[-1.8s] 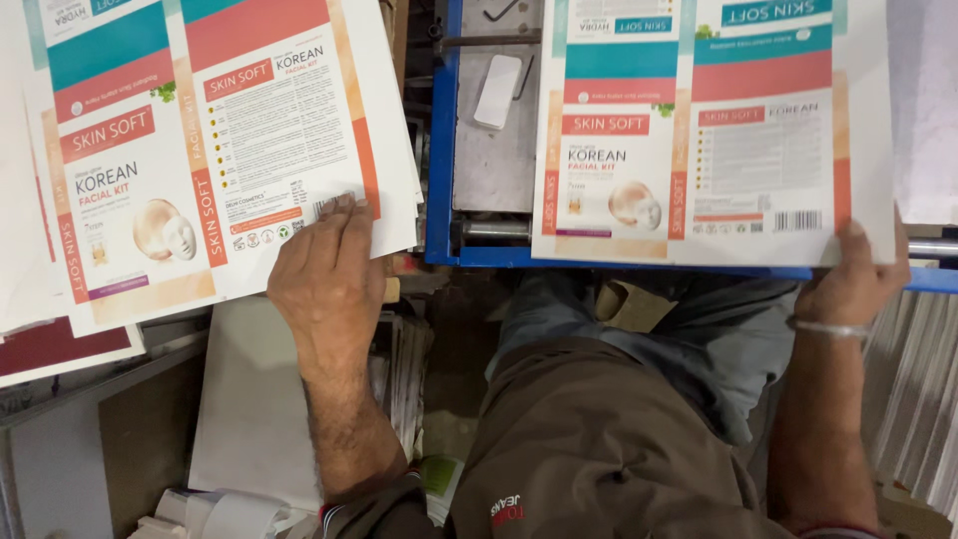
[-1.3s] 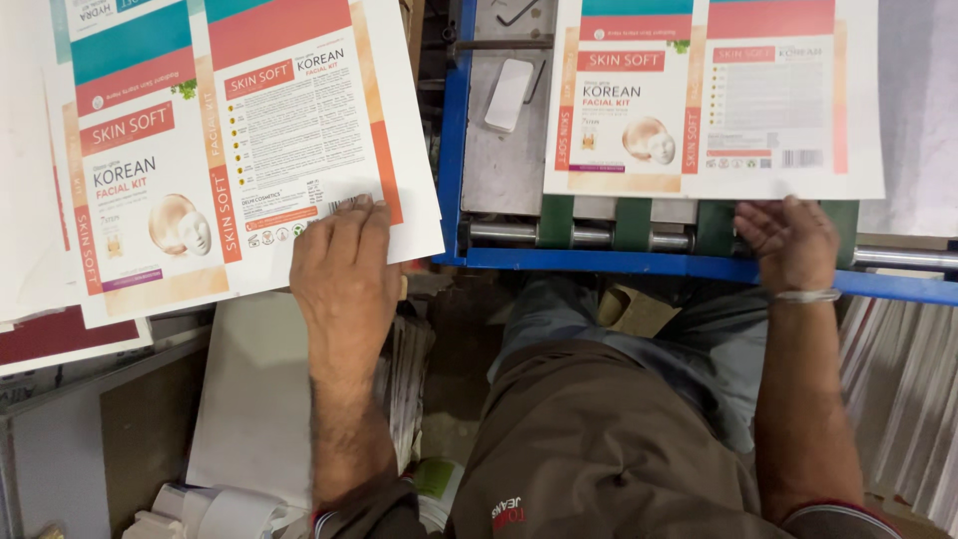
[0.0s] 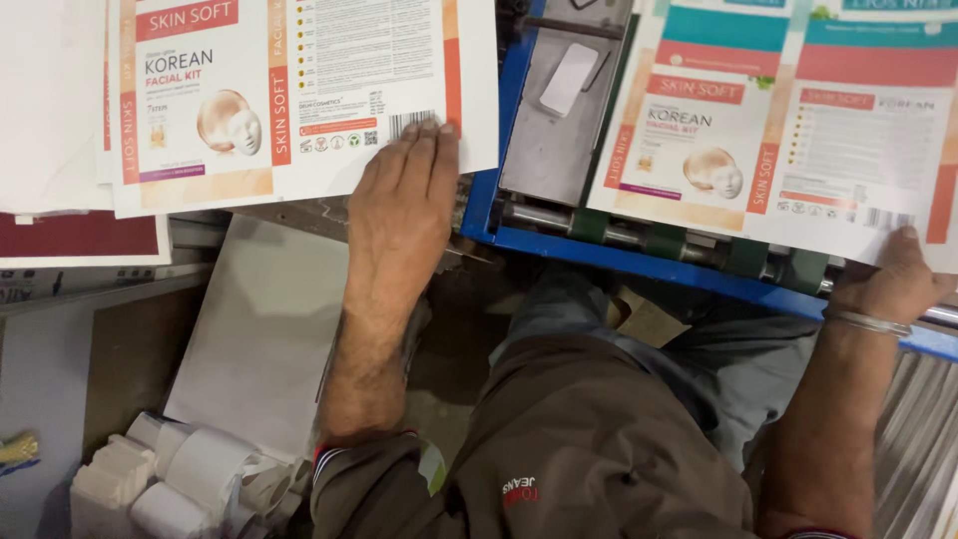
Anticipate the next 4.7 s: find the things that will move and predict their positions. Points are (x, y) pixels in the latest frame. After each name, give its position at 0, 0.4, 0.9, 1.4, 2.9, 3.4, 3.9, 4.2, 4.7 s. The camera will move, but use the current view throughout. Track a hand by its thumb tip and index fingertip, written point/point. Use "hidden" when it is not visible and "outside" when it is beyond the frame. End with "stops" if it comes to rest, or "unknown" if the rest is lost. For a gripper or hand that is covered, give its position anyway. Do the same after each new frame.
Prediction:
printed facial kit carton sheet: (793, 105) (778, 160) (765, 147) (762, 100) hidden hidden hidden hidden hidden
printed facial kit carton sheet: (299, 87) (309, 82) (294, 59) (284, 50) (812, 134) (762, 175) (786, 120) (794, 83) (794, 83)
printed facial kit carton sheet: hidden hidden hidden hidden (287, 79) (275, 72) (264, 64) (274, 54) (348, 87)
left hand: (436, 174)/(443, 129) (428, 193)/(432, 155) (409, 195)/(415, 162) (397, 214)/(409, 167) (420, 179)/(420, 142) (402, 204)/(403, 155) (395, 199)/(396, 162) (402, 209)/(403, 164) (495, 229)/(496, 164)
right hand: (901, 226)/(927, 193) (857, 305)/(894, 271) (847, 282)/(884, 263) (788, 230)/(776, 216) (912, 250)/(956, 236) (841, 344)/(863, 327) (848, 234)/(867, 219) (772, 252)/(756, 239) (662, 254)/(640, 220)

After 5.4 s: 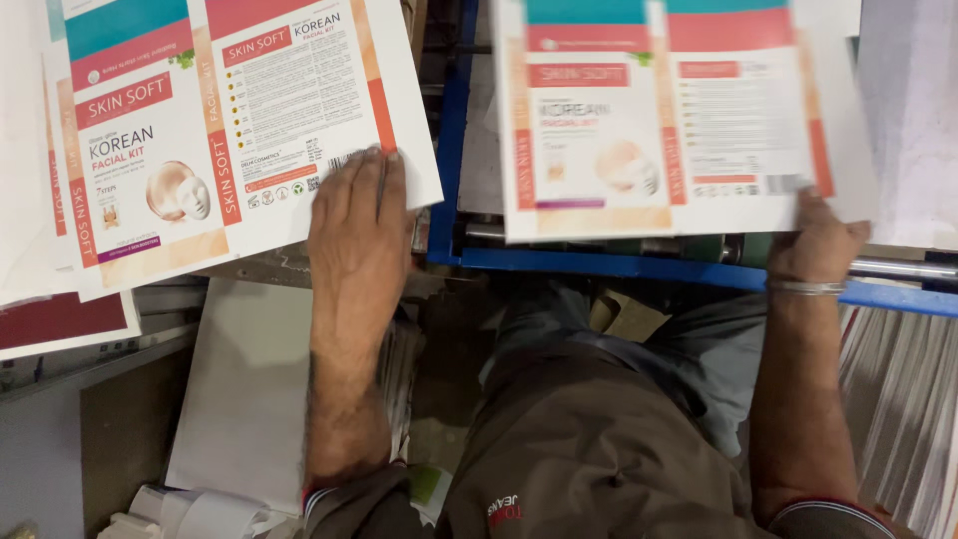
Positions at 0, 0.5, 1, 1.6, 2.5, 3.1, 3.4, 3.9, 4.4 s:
printed facial kit carton sheet: (681, 105) (712, 142) (705, 125) (692, 83) (692, 83) hidden hidden hidden hidden
printed facial kit carton sheet: (242, 120) (235, 135) (229, 124) (210, 113) (509, 130) (740, 106) (704, 151) (705, 95) (707, 54)
printed facial kit carton sheet: hidden hidden hidden (388, 151) (388, 151) (388, 151) (229, 124) (224, 109) (237, 130)
left hand: (406, 210)/(391, 157) (387, 221)/(389, 192) (381, 226)/(381, 195) (312, 217)/(308, 171) (531, 270)/(502, 206) (384, 188)/(381, 166) (377, 213)/(376, 200) (371, 219)/(359, 169) (356, 208)/(349, 153)
right hand: (811, 185)/(841, 156) (824, 274)/(848, 249) (815, 237)/(838, 226) (725, 222)/(710, 213) (688, 185)/(697, 149) (849, 218)/(880, 192) (812, 295)/(833, 274) (810, 181)/(827, 173) (735, 214)/(716, 204)

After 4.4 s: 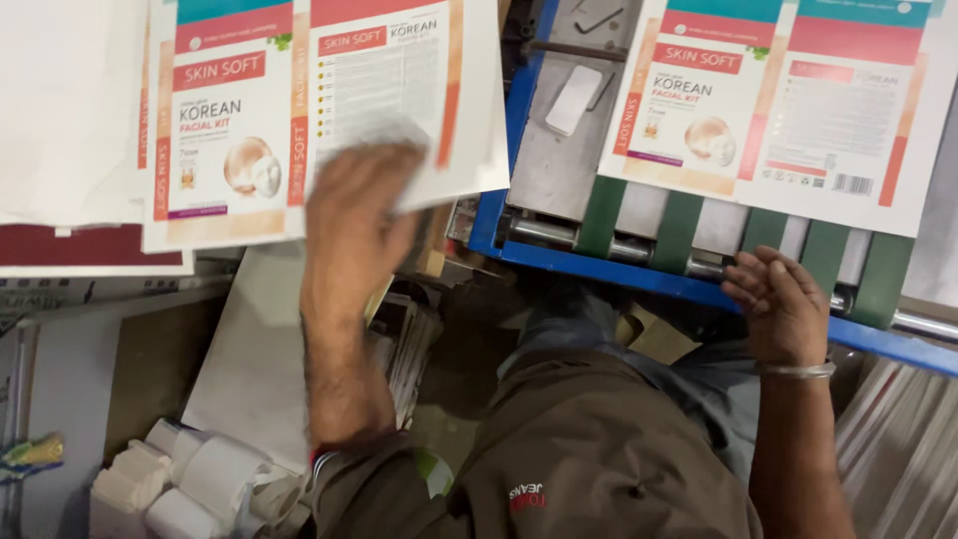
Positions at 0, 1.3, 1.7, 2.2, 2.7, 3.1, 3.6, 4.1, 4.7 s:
printed facial kit carton sheet: (322, 108) (829, 111) (811, 171) (825, 107) (840, 10) (840, 10) (840, 10) hidden hidden
printed facial kit carton sheet: hidden (352, 83) (347, 77) (343, 63) (347, 48) (380, 55) (684, 85) (875, 93) (814, 138)
printed facial kit carton sheet: hidden hidden hidden hidden hidden hidden (372, 62) (372, 62) (397, 63)
left hand: (411, 195)/(416, 143) (474, 198)/(483, 146) (460, 203)/(470, 172) (441, 215)/(455, 173) (465, 213)/(475, 160) (490, 183)/(501, 126) (575, 217)/(551, 153) (483, 182)/(494, 150) (451, 219)/(459, 169)
right hand: (778, 262)/(760, 248) (937, 242)/outside (884, 341)/(920, 319) (901, 242)/(921, 241) (809, 242)/(788, 232) (735, 225)/(711, 204) (825, 203)/(837, 165) (945, 249)/outside (892, 290)/(920, 283)

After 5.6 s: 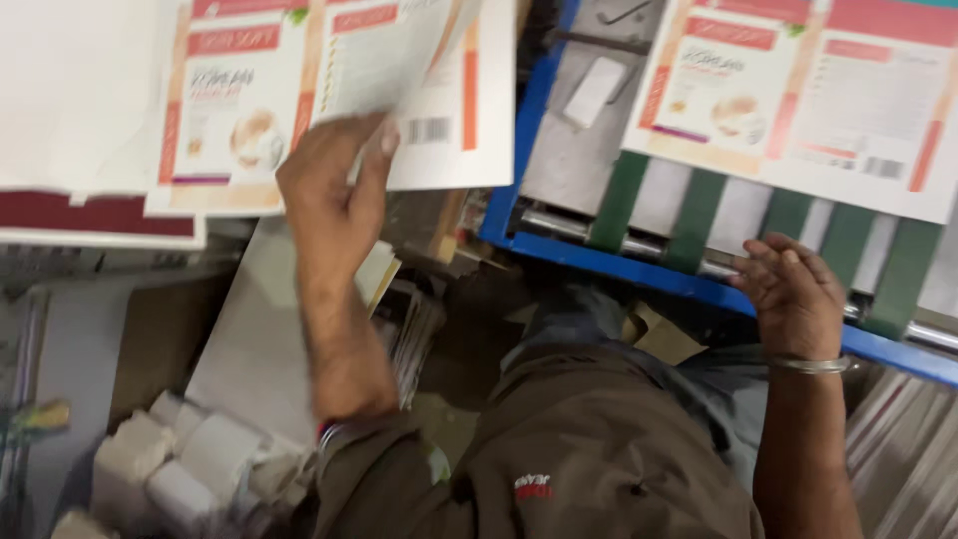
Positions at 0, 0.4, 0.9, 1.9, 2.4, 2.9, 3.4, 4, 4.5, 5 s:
printed facial kit carton sheet: (307, 90) (520, 125) (833, 120) (806, 160) (785, 122) hidden hidden hidden hidden hidden
printed facial kit carton sheet: (457, 127) (457, 127) (438, 112) (396, 77) (355, 109) (610, 146) (789, 143) (838, 168) (886, 139) (921, 89)
printed facial kit carton sheet: hidden hidden hidden hidden hidden (274, 130) (274, 130) (365, 81) (394, 40) (404, 26)
left hand: (391, 151)/(388, 116) (675, 280)/(675, 209) (544, 191)/(534, 132) (452, 199)/(452, 158) (410, 157)/(410, 117) (657, 276)/(640, 197) (491, 151)/(469, 97) (497, 186)/(497, 151) (515, 182)/(519, 149) (526, 196)/(526, 155)
right hand: (786, 248)/(768, 231) (693, 221)/(674, 189) (950, 239)/(944, 211) (909, 294)/(925, 276) (791, 259)/(771, 247) (761, 201)/(765, 152) (948, 257)/(910, 222) (894, 315)/(935, 283) (900, 309)/(926, 287) (870, 242)/(853, 231)

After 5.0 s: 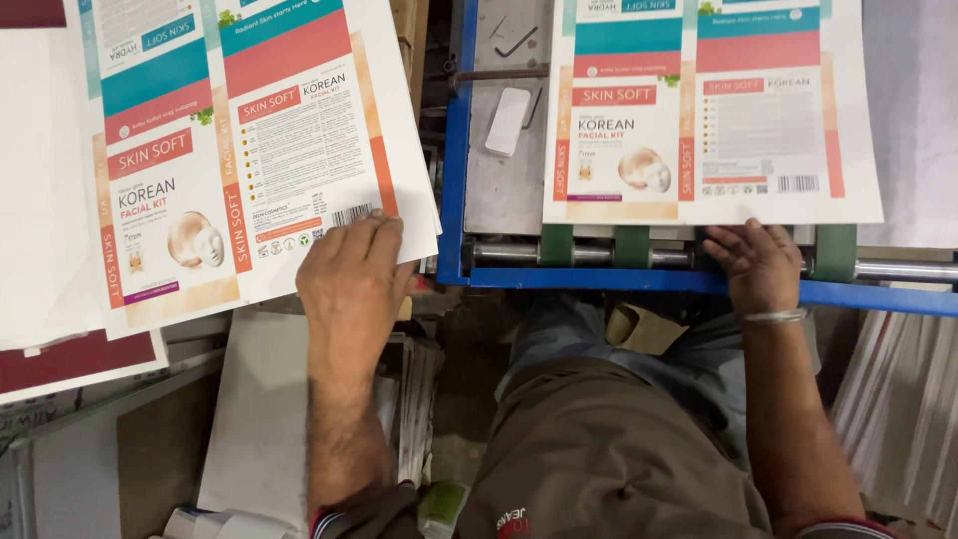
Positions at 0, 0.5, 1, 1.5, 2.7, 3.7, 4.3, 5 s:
printed facial kit carton sheet: (709, 93) (703, 62) (703, 62) hidden hidden hidden hidden hidden
printed facial kit carton sheet: (254, 142) (248, 152) (401, 168) (681, 106) (701, 97) (737, 42) hidden hidden
printed facial kit carton sheet: hidden hidden (127, 193) (127, 193) (221, 163) (527, 157) (718, 124) (694, 142)
printed facial kit carton sheet: hidden hidden hidden hidden hidden (133, 231) (133, 231) (172, 183)
left hand: (411, 258)/(396, 225) (328, 247)/(330, 202) (571, 315)/(547, 253) (401, 246)/(355, 189) (381, 247)/(367, 215) (523, 280)/(496, 214) (378, 231)/(397, 191) (378, 290)/(357, 231)
right hand: (755, 212)/(740, 204) (708, 238)/(692, 224) (572, 254)/(566, 218) (832, 200)/(864, 183) (786, 205)/(770, 193) (696, 185)/(700, 142) (854, 232)/(877, 204) (809, 266)/(836, 237)

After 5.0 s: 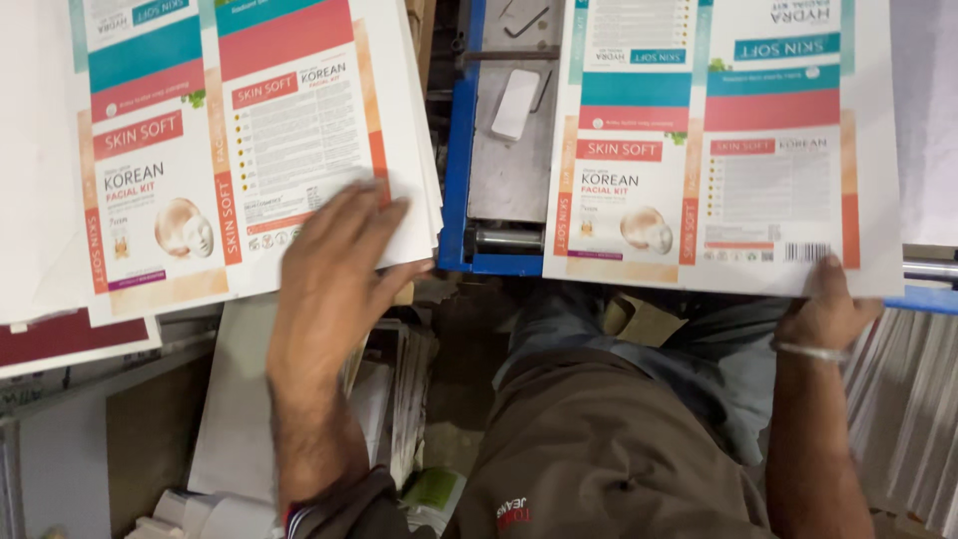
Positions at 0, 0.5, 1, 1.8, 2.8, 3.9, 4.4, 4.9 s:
printed facial kit carton sheet: (721, 127) (724, 95) (715, 70) hidden hidden hidden hidden hidden
printed facial kit carton sheet: (247, 135) (245, 124) (229, 126) (688, 97) (720, 117) (700, 85) (700, 85) hidden
printed facial kit carton sheet: hidden hidden (382, 155) (382, 155) (266, 125) (404, 154) (654, 132) (734, 146)
printed facial kit carton sheet: hidden hidden hidden hidden hidden (265, 210) (265, 210) (292, 184)
left hand: (415, 263)/(398, 203) (352, 256)/(332, 218) (318, 249)/(313, 191) (400, 234)/(374, 183) (379, 244)/(378, 213) (489, 261)/(486, 216) (454, 267)/(407, 210) (405, 250)/(400, 210)
right hand: (831, 253)/(857, 225) (783, 198)/(768, 185) (673, 224)/(652, 209) (822, 168)/(853, 140) (826, 226)/(843, 205) (600, 276)/(579, 241) (758, 207)/(786, 164) (809, 271)/(835, 237)

